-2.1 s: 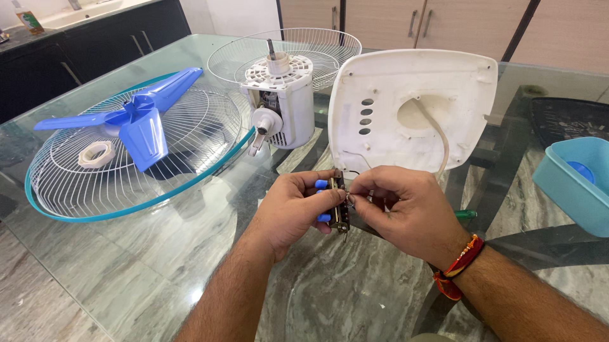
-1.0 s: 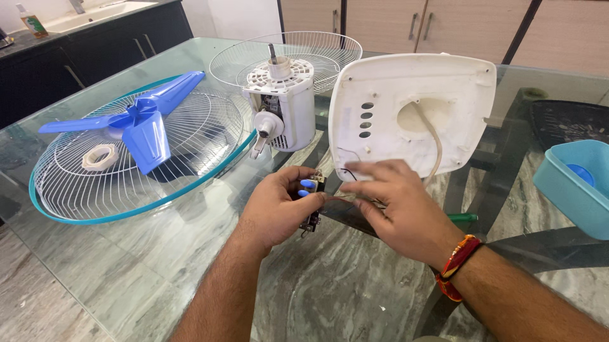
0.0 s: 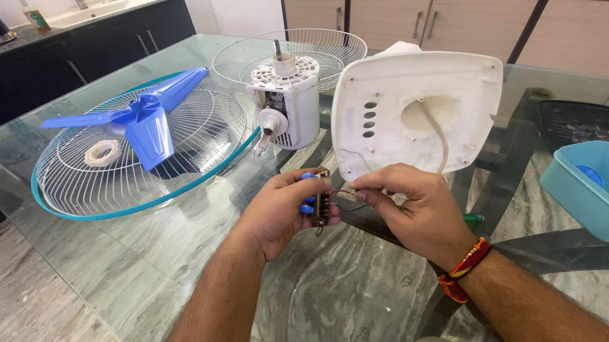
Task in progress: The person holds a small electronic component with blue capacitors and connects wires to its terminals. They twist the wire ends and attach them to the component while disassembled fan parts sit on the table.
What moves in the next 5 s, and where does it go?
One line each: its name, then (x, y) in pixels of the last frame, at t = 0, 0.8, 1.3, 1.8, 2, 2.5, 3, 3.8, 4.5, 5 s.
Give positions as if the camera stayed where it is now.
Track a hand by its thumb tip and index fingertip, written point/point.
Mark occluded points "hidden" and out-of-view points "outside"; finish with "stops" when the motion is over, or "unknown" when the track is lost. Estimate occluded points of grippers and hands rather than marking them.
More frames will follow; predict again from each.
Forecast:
switch block with blue buttons: (319, 199) (315, 189) (326, 185) (328, 184) (329, 183) (323, 182) (329, 183) stops
left hand: (325, 179)/(330, 177) (320, 181)/(321, 159) (328, 194)/(331, 154) (330, 193)/(334, 155) (332, 193)/(336, 154) (324, 176)/(329, 153) (326, 173)/(332, 158) stops
right hand: (362, 195)/(354, 185) (358, 202)/(355, 194) (362, 198)/(358, 186) (358, 202)/(354, 189) (359, 201)/(355, 187) (359, 207)/(354, 193) (356, 202)/(352, 189) stops

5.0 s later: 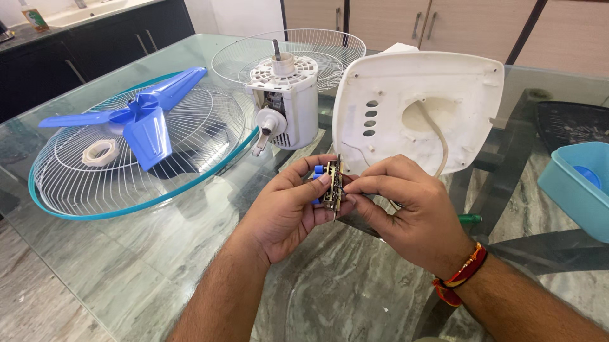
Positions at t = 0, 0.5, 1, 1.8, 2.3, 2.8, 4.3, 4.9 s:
left hand: (323, 175)/(336, 158) (328, 175)/(331, 155) (335, 177)/(337, 150) (337, 179)/(337, 153) (334, 198)/(335, 155) (340, 194)/(335, 157) (330, 206)/(340, 163) (331, 202)/(339, 161)

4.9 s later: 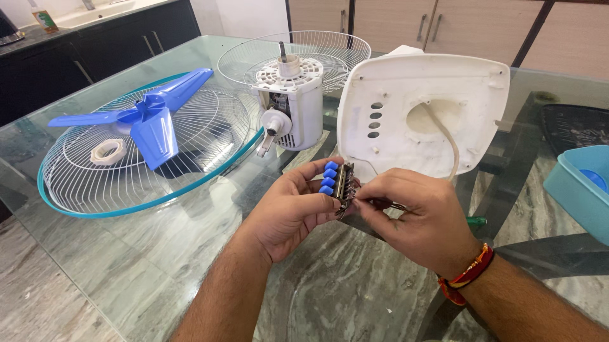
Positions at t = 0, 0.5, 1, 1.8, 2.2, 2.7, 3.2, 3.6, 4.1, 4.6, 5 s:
switch block with blue buttons: (340, 187) (343, 188) (342, 187) (339, 195) (349, 200) (347, 197) (343, 196) (340, 196) (333, 200) stops
left hand: (334, 204)/(342, 162) (337, 205)/(343, 166) (337, 207)/(342, 162) (333, 187)/(348, 168) (346, 208)/(360, 170) (347, 207)/(351, 170) (346, 204)/(346, 171) (339, 194)/(344, 166) (334, 200)/(336, 172) (335, 196)/(338, 172) (334, 191)/(338, 169)
right hand: (361, 208)/(360, 197) (360, 209)/(358, 197) (360, 212)/(357, 202) (385, 183)/(380, 170) (380, 196)/(375, 182) (394, 170)/(382, 154) (383, 184)/(370, 175) (377, 188)/(369, 178) (401, 164)/(393, 158) (380, 191)/(374, 182) (365, 197)/(362, 188)

